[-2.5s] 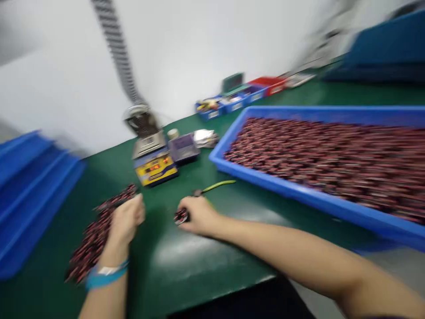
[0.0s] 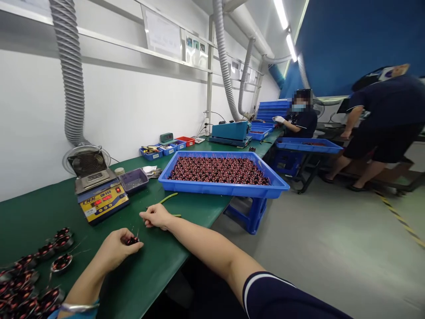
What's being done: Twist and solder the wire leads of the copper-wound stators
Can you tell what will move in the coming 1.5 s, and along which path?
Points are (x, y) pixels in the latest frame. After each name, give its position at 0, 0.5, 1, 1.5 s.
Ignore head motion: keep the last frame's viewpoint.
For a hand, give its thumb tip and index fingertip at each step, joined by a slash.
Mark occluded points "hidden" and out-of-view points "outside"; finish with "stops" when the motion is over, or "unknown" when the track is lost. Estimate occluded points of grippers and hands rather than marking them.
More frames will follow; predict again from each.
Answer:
right hand: (137, 213)/(142, 220) (154, 216)/(160, 224) unknown

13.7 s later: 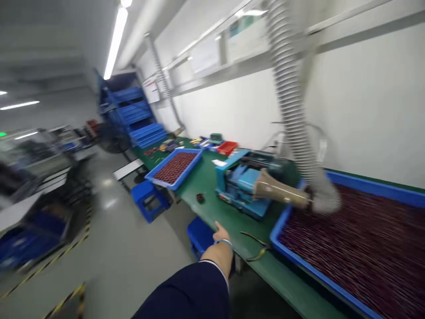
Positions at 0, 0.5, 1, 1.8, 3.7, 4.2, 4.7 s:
brown cardboard sheet: hidden hidden (151, 188) (176, 162) (180, 162) stops

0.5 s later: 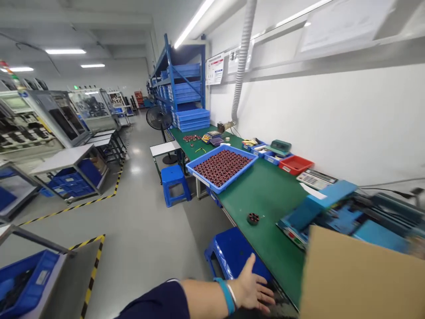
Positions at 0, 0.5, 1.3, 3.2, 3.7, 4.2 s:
brown cardboard sheet: hidden (206, 186) (227, 159) stops
left hand: (249, 248)/(265, 275) (181, 185)/(183, 189) (209, 158)/(207, 159) unknown

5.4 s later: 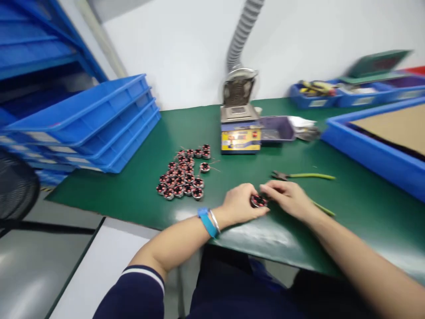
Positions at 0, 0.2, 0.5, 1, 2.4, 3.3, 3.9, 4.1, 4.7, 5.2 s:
copper-wound stator: (258, 201) (253, 194) (250, 187) (251, 187) (259, 195) stops
left hand: (268, 209)/(256, 200) (261, 198)/(247, 191) (260, 191)/(245, 186) (256, 175)/(249, 178) (262, 185)/(257, 182) (261, 180)/(259, 182) (269, 178)/(262, 182) stops
right hand: (261, 186)/(265, 195) (266, 168)/(266, 178) (251, 174)/(255, 183) (254, 179)/(253, 172) (258, 177)/(262, 183) (269, 177)/(262, 177) (268, 178)/(259, 178) (270, 179)/(260, 179) (269, 179)/(265, 186) (271, 181)/(263, 184)

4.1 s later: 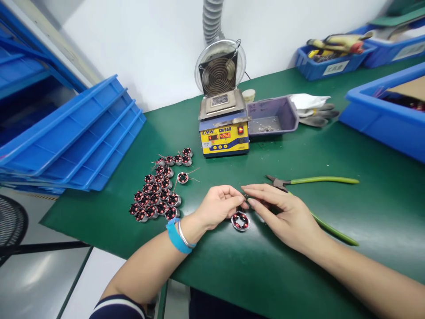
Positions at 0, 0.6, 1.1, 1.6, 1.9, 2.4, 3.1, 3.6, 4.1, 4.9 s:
copper-wound stator: (240, 222) (240, 222) (241, 222) (241, 223) (241, 228) (240, 231) (239, 231) (239, 234) (240, 237) (251, 205)
left hand: (250, 196)/(242, 200) (252, 199)/(243, 202) (251, 199)/(243, 202) (250, 201)/(243, 204) (252, 208)/(244, 209) (249, 211)/(244, 213) (252, 213)/(243, 213) (251, 218)/(244, 216) (254, 220)/(245, 217) (225, 189)/(221, 187)
right hand: (250, 198)/(239, 196) (249, 198)/(246, 205) (253, 200)/(244, 203) (255, 203)/(246, 205) (248, 203)/(252, 216) (255, 212)/(248, 215) (259, 213)/(249, 215) (245, 209)/(254, 225) (259, 202)/(265, 218) (243, 217)/(242, 202)

